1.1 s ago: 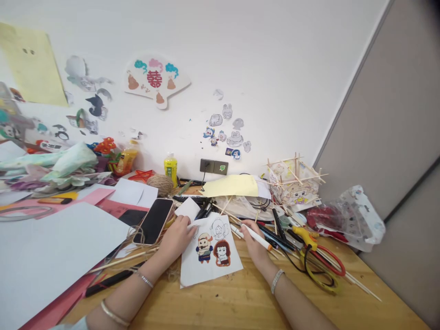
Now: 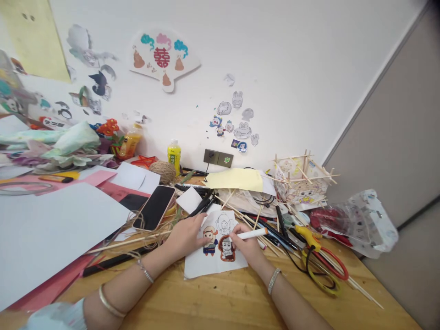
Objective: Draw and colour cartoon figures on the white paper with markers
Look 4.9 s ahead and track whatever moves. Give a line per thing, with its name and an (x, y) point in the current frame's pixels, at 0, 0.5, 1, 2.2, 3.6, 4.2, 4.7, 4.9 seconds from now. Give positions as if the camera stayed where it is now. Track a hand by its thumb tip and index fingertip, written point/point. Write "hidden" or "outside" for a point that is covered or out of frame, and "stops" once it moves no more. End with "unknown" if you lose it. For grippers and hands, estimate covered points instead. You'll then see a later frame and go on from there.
left hand: (208, 237)/(207, 217) (207, 238)/(206, 216) (211, 242)/(208, 217) (213, 249)/(209, 219) stops
right hand: (229, 234)/(234, 238) (233, 231)/(234, 242) (228, 237)/(234, 248) stops

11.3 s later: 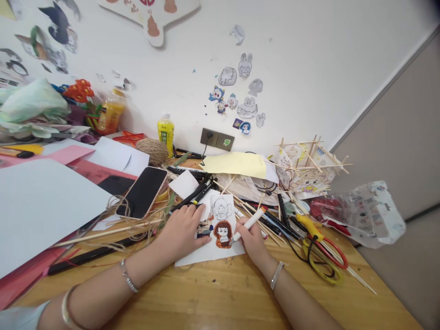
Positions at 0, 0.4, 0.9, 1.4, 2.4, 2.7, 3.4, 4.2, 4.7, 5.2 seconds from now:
white paper with cartoon figures: (212, 230) (212, 231) (214, 229) (210, 223) (213, 219) (207, 215) (208, 219) (207, 208) (207, 211) (211, 210)
white marker with orange end: (250, 223) (252, 222) (265, 221) (261, 223) (243, 225) (243, 226) (253, 226) (243, 231) (245, 232) (235, 228)
small white marker cap: hidden hidden (196, 206) hidden hidden hidden (199, 213) (210, 231) (213, 232) hidden
left hand: (208, 235)/(204, 207) (207, 231)/(204, 206) (201, 209)/(204, 209) (201, 201)/(195, 200) (192, 196)/(188, 201) (187, 193)/(185, 196) (203, 216)/(211, 207) (211, 236)/(221, 225) (210, 238)/(221, 220) (217, 232)/(221, 232)
right hand: (237, 226)/(241, 235) (238, 223)/(243, 232) (255, 206)/(255, 202) (245, 211)/(240, 209) (242, 215)/(238, 206) (239, 216)/(236, 206) (246, 218)/(229, 219) (234, 228)/(221, 235) (238, 230)/(222, 236) (235, 221)/(229, 227)

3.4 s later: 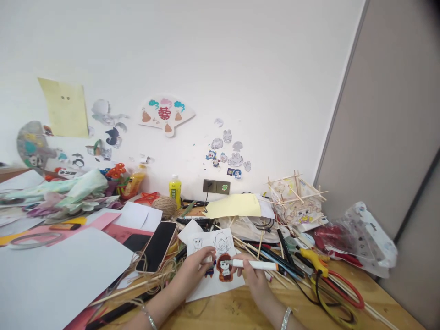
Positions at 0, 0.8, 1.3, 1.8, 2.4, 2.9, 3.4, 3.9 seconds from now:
white paper with cartoon figures: (214, 263) (213, 252) (212, 255) (215, 253) (217, 254) (217, 254) (214, 260) (214, 263)
white marker with orange end: (253, 265) (244, 270) (246, 272) (238, 269) (225, 272) (230, 262) (261, 244) (266, 277)
small white marker cap: (207, 259) (218, 277) (220, 278) hidden hidden hidden hidden hidden
left hand: (210, 262)/(216, 252) (219, 283)/(227, 269) (218, 285)/(227, 265) (223, 275)/(227, 276) (226, 276)/(226, 279) (223, 271)/(223, 257) (203, 249)/(200, 258) (196, 252)/(198, 248)
right hand: (245, 257)/(233, 261) (235, 268)/(226, 279) (238, 269)/(228, 280) (234, 260)/(233, 269) (238, 256)/(236, 265) (244, 239)/(245, 249) (280, 251)/(276, 253) (276, 258)/(279, 254)

